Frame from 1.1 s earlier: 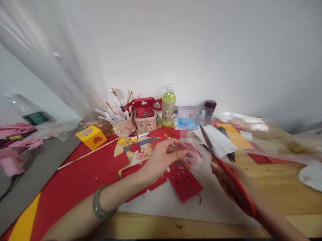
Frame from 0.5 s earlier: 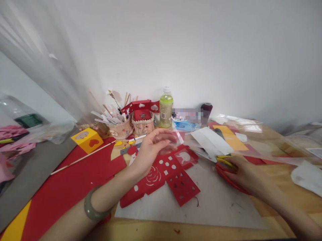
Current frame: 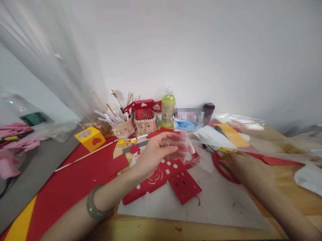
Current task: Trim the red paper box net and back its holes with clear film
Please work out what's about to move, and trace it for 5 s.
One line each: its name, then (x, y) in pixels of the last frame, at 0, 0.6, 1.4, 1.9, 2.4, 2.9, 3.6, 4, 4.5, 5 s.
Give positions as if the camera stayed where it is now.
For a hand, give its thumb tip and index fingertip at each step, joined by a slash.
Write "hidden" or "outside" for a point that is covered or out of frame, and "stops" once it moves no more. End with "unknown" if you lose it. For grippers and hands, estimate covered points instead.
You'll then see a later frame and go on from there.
scissors with red and yellow handles: (221, 158) hidden hidden (230, 159) stops
small clear film square: (184, 146) (191, 153) (191, 153) (191, 156) (190, 157) (190, 157) (189, 155) (181, 149) (178, 143) (178, 143)
left hand: (180, 147)/(180, 139) (187, 152)/(183, 147) (186, 152)/(191, 154) (188, 158)/(193, 156) (188, 158)/(194, 157) (190, 159)/(194, 160) (188, 158)/(193, 156) (175, 147)/(183, 140) (178, 143)/(180, 135) (177, 138)/(179, 137)
right hand: (221, 156)/(228, 165) (200, 153)/(203, 157) (198, 149)/(197, 148) (191, 152)/(193, 156) (189, 154)/(191, 155) (188, 154)/(188, 153) (190, 155)/(188, 148) (184, 147)/(182, 149) (178, 140)/(178, 145) (179, 142)/(182, 149)

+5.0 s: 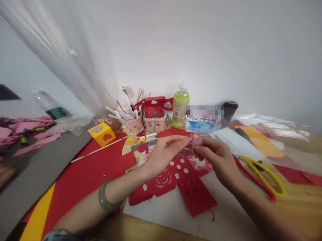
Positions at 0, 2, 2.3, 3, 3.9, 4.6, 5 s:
small clear film square: (191, 147) (204, 160) (204, 163) (217, 196) (214, 196) stops
clear protective film layer: (195, 145) (317, 199) outside stops
left hand: (191, 141)/(193, 141) (191, 150)/(196, 148) (196, 177)/(212, 173) (211, 177)/(217, 181) (210, 172)/(210, 183) (210, 174)/(206, 182) (208, 172)/(206, 180)
right hand: (193, 146)/(196, 155) (300, 187)/(310, 192) (224, 186)/(211, 190) (211, 170)/(209, 172) (202, 165)/(204, 174) (205, 167)/(201, 170) (204, 166)/(200, 168)

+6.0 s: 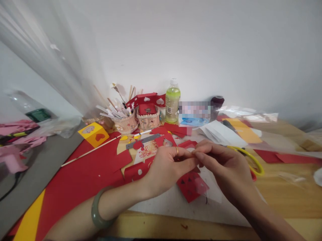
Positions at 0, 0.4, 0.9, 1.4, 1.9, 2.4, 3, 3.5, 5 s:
small clear film square: (205, 181) (206, 181) (206, 180) (205, 180) (206, 179) (206, 179) (194, 172) (190, 166) (183, 155)
left hand: (202, 160)/(201, 169) (201, 160)/(202, 167) (201, 159)/(201, 166) (203, 161)/(202, 167) (202, 161)/(201, 166) (201, 159)/(200, 166) (196, 155)/(200, 157) (188, 153)/(200, 148) (180, 137)/(184, 143)
right hand: (194, 153)/(195, 159) (194, 154)/(195, 157) (194, 152)/(195, 159) (193, 152)/(195, 160) (194, 152)/(195, 159) (193, 153)/(194, 156) (200, 149)/(197, 138) (200, 153)/(192, 145) (203, 165)/(201, 169)

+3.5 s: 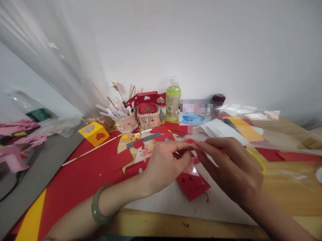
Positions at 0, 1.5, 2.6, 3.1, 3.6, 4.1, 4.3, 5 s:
small clear film square: (191, 165) (184, 153) (199, 152) (192, 187) (188, 178) stops
left hand: (189, 152)/(201, 146) (181, 135)/(185, 142) (184, 143)/(189, 143) (192, 220)/(198, 213) (186, 212)/(188, 200) (182, 207)/(180, 206) (183, 207)/(180, 206) (181, 203)/(178, 208)
right hand: (201, 151)/(194, 143) (204, 163)/(203, 167) unknown

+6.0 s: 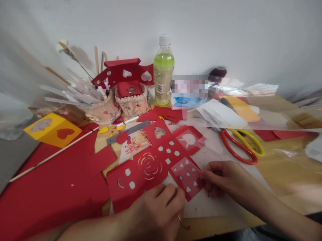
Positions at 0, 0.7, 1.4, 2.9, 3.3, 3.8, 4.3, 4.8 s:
left hand: (182, 210)/(181, 206) (182, 208)/(185, 201) (183, 212)/(188, 200) (183, 209)/(188, 192) (182, 205)/(189, 192) (178, 205)/(188, 191) stops
right hand: (199, 175)/(206, 186) (201, 174)/(206, 186) (201, 175)/(207, 188) (211, 198)/(199, 180) (195, 190)/(188, 172) (196, 191)/(188, 170) (192, 197)/(182, 168) (207, 179)/(197, 162)

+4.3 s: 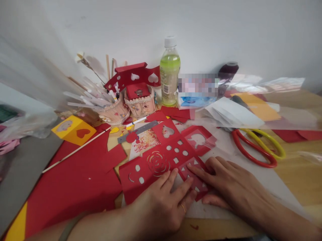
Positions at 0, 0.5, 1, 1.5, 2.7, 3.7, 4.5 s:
red paper box net with cut-outs: (177, 151) (177, 151) (174, 156) (181, 122) (189, 96) (170, 144) (192, 164)
small clear film square: (195, 176) (196, 178) (199, 180) (186, 122) (164, 80) (133, 150) (168, 166)
left hand: (186, 205)/(195, 191) (187, 204)/(194, 191) (182, 189)/(188, 172) (170, 126)/(173, 126) (160, 93)/(164, 94) (169, 116)/(171, 113) (186, 140)/(186, 135)
right hand: (200, 198)/(190, 168) (217, 181)/(205, 163) (220, 180)/(203, 169) (203, 122)/(198, 131) (232, 105)/(216, 105) (252, 202)/(223, 179) (204, 139)/(203, 139)

